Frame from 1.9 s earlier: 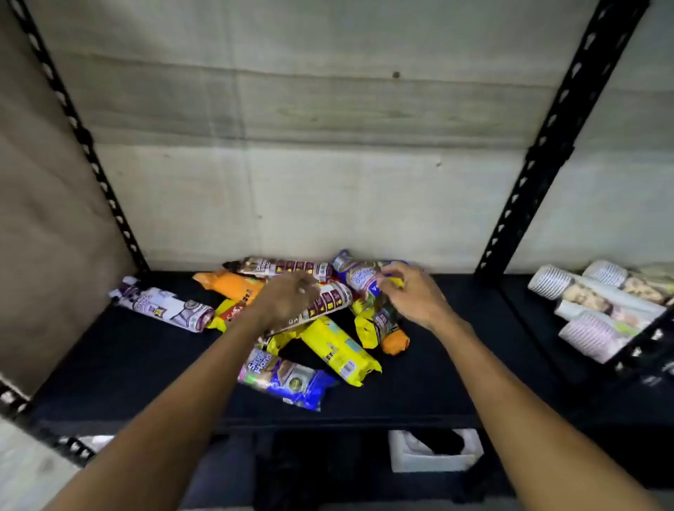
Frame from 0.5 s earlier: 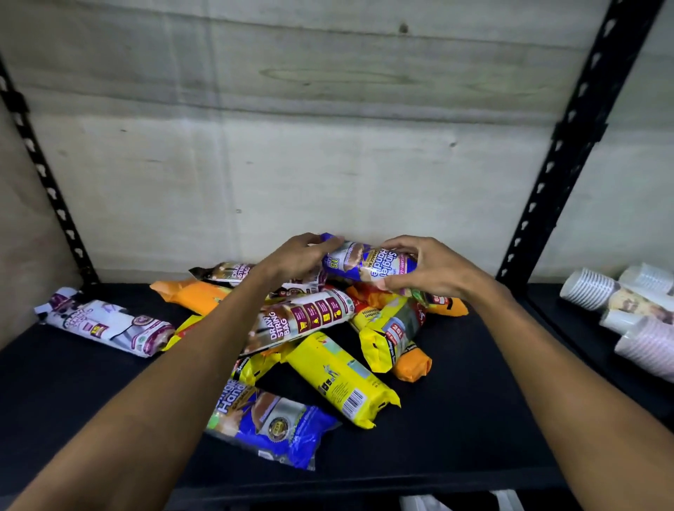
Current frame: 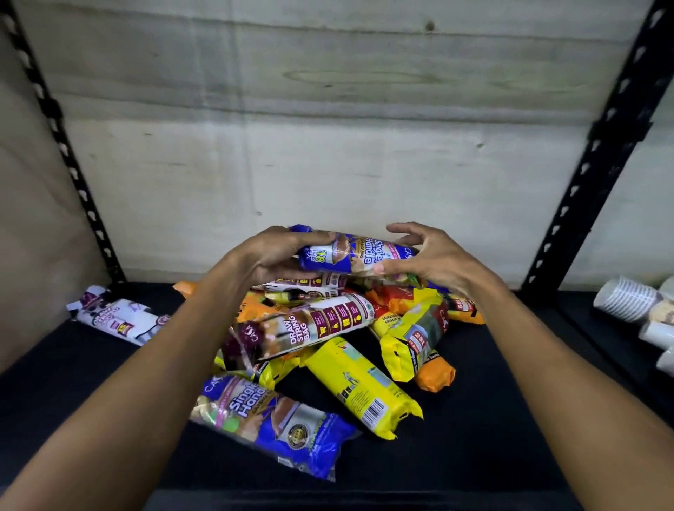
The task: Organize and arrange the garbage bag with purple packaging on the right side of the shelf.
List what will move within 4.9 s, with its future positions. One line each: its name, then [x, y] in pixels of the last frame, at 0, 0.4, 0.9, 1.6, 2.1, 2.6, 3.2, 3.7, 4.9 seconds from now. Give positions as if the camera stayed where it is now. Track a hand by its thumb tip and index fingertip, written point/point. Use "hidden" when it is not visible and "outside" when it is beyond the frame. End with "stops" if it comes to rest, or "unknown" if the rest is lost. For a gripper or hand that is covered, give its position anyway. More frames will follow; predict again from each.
blue singlet-handle bag pack: [353, 254] [239, 285] [122, 387] [109, 391] stops
purple drawstring bag pack: [121, 319] [121, 319] [121, 319] [121, 319] [141, 324] [138, 319] [128, 288] [225, 256] [524, 352]
purple drawstring bag pack: [303, 282] [303, 282] [303, 282] [303, 282] [262, 271] [268, 269] [275, 260] [365, 255] [612, 367]
left hand: [337, 238]/[328, 245] [211, 283]/[218, 287] [99, 402]/[108, 394] [131, 339]/[128, 345] [161, 309]/[129, 317] [167, 314]/[145, 319] [155, 289]/[132, 295] [244, 255]/[220, 245] [552, 364]/[510, 327]
right hand: [379, 267]/[386, 226] [272, 278]/[282, 249] [178, 353]/[184, 319] [185, 321]/[196, 306] [273, 281]/[289, 268] [279, 291]/[288, 271] [286, 285]/[292, 253] [357, 275]/[372, 242] [560, 354]/[594, 356]

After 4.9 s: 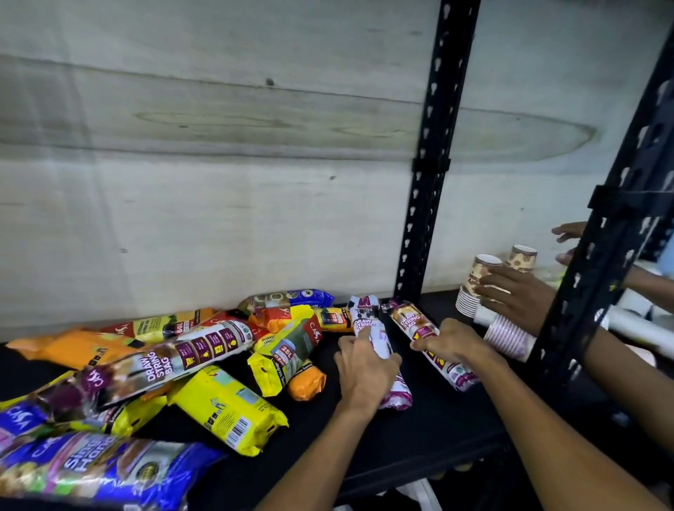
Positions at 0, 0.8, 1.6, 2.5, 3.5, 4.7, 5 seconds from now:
purple drawstring bag pack: [379, 348] [397, 369] [401, 370] [403, 373] [401, 366] stops
purple drawstring bag pack: [434, 346] [431, 359] [437, 380] [437, 380] [440, 362] [424, 358] [424, 358]
purple drawstring bag pack: [153, 365] [153, 365] [153, 365] [153, 365] [153, 365] [181, 351] [154, 367]
left hand: [399, 353]/[371, 328] [363, 359]/[366, 355] [358, 389]/[349, 400] [362, 376]/[352, 356] [407, 360]/[386, 338] [184, 336]/[163, 329] [177, 385]/[139, 372]
right hand: [410, 344]/[436, 341] [399, 330]/[418, 325] [378, 346]/[391, 344] [399, 338]/[400, 331] [424, 351]/[421, 334] [226, 327]/[228, 308] [194, 366]/[170, 332]

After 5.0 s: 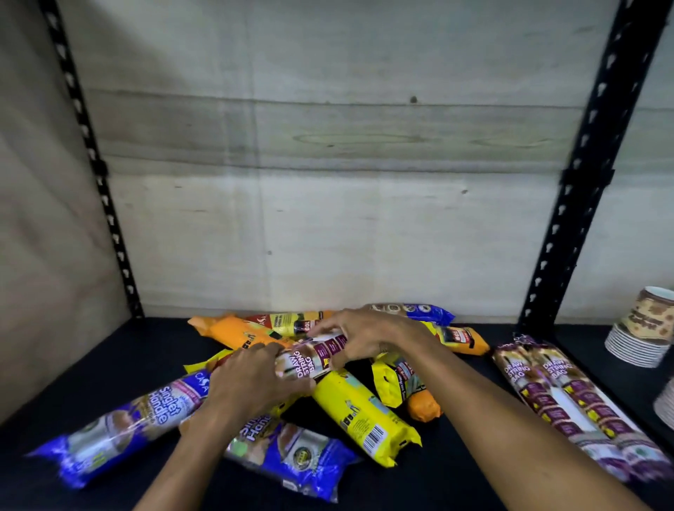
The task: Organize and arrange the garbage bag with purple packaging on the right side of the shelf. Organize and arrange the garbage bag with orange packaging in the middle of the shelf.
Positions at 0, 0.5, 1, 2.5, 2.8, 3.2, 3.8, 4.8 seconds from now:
purple drawstring bag pack: [299, 360] [312, 310] [507, 328] [591, 401] [597, 407] [595, 407] [589, 394] [527, 354]
yellow 25L garbage bag pack: [398, 376] [398, 376] [398, 376] [398, 376] [398, 376] [398, 376] [398, 376] [380, 335]
left hand: [321, 381]/[284, 362] [318, 330]/[299, 279] [463, 289]/[457, 273] [549, 345]/[525, 326] [562, 371]/[532, 355] [572, 391]/[553, 374] [545, 356]/[528, 357] [399, 343]/[382, 351]
right hand: [330, 365]/[308, 330] [336, 327]/[329, 282] [490, 339]/[510, 324] [552, 392]/[580, 382] [571, 361]/[583, 396] [574, 372]/[582, 401] [561, 351]/[569, 359] [378, 294]/[388, 310]

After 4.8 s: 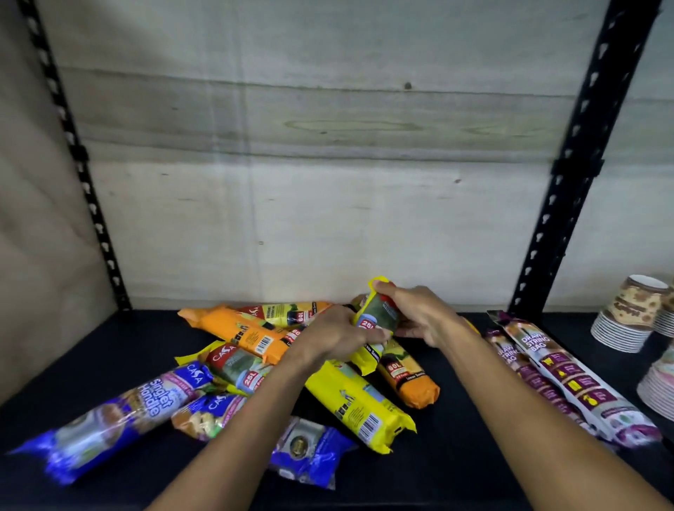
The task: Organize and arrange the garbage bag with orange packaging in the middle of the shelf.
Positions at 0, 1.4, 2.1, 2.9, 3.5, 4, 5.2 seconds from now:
yellow 25L garbage bag pack: [374, 325] [132, 350] stops
orange 60L garbage bag pack: [237, 330] [237, 330] [237, 330] [243, 337] [234, 315] [235, 302] [319, 306]
orange 60L garbage bag pack: [307, 344] [307, 344] [307, 344] [307, 350] [307, 339] [307, 329] [424, 337]
left hand: [393, 331]/[376, 340] [141, 347]/[113, 365] [287, 324]/[270, 327] [250, 315]/[207, 309] [228, 285]/[194, 268] [237, 251]/[197, 249] [309, 270]/[287, 250]
right hand: [371, 283]/[381, 300] [265, 330]/[285, 329] [330, 316]/[350, 320] [298, 323]/[346, 307] [296, 308]/[337, 300] [292, 293]/[333, 278] [396, 313]/[430, 290]

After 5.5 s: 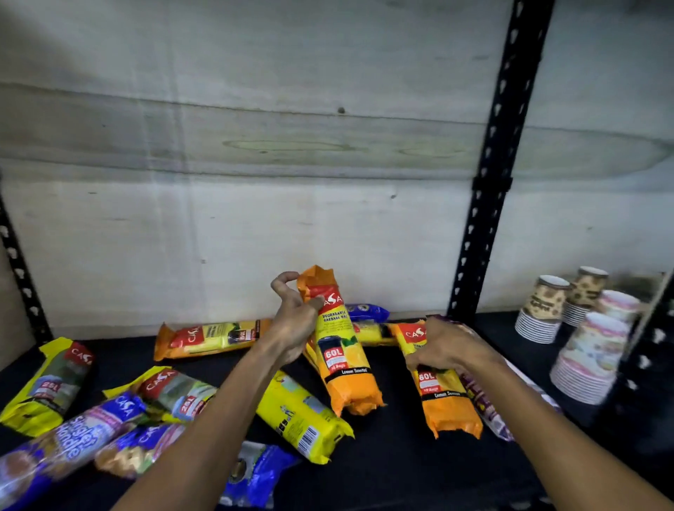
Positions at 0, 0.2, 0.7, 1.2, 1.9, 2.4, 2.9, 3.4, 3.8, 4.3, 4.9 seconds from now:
orange 60L garbage bag pack: [337, 342] [377, 368] [403, 396] [403, 403] [404, 400] [401, 408] stops
orange 60L garbage bag pack: [434, 379] [447, 386] [449, 393] [446, 395] [442, 396] [446, 413] stops
orange 60L garbage bag pack: [371, 333] [371, 333] [371, 333] [371, 333] [371, 333] [371, 333] [364, 313] [367, 301] [371, 287] [412, 336] [441, 381]
left hand: [322, 301]/[300, 281] [367, 323]/[343, 294] [390, 349]/[379, 320] [409, 381]/[397, 346] [416, 416]/[399, 361] [364, 328]/[349, 313] [353, 338]/[346, 311] [349, 325]/[347, 305] [344, 306]/[342, 287] [356, 322]/[368, 306] [401, 334]/[406, 319]
right hand: [408, 368]/[426, 341] [419, 378]/[438, 341] [426, 385]/[436, 351] [427, 371]/[432, 347] [431, 383]/[439, 369] [400, 316]/[409, 316] [377, 322]/[391, 328] [382, 297]/[398, 311] [393, 280]/[405, 281] [421, 352]/[414, 338] [441, 405]/[443, 402]

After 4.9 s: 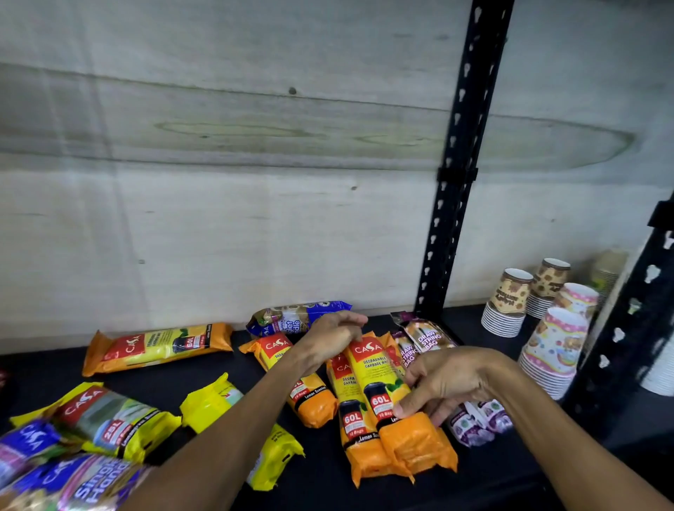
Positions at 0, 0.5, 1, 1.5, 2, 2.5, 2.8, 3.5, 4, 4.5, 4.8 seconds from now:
orange 60L garbage bag pack: [390, 398] [391, 401] [389, 393] [381, 377] [369, 360] stops
orange 60L garbage bag pack: [297, 381] [297, 381] [297, 381] [297, 381] [297, 381] [278, 383] [286, 394] [307, 405] [293, 351] stops
orange 60L garbage bag pack: [158, 347] [158, 347] [158, 347] [158, 347] [158, 347] [165, 344] [164, 344] [161, 345] [152, 349] [157, 334] [213, 319]
left hand: [361, 336]/[367, 319] [370, 359]/[353, 328] [370, 367]/[353, 334] [359, 356]/[349, 334] [196, 334]/[188, 345] [155, 352]/[148, 335] [155, 356]/[150, 338] [153, 360]/[152, 337] [123, 370]/[145, 341] [108, 314]/[89, 311] [164, 297]/[160, 292]
right hand: [399, 415]/[402, 409] [379, 376]/[384, 351] [378, 369]/[376, 344] [372, 355]/[372, 343] [281, 346]/[296, 326] [265, 371]/[267, 335] [273, 380]/[284, 341] [274, 355]/[295, 348] [165, 371]/[184, 337] [174, 353]/[177, 312] [220, 342]/[227, 297]

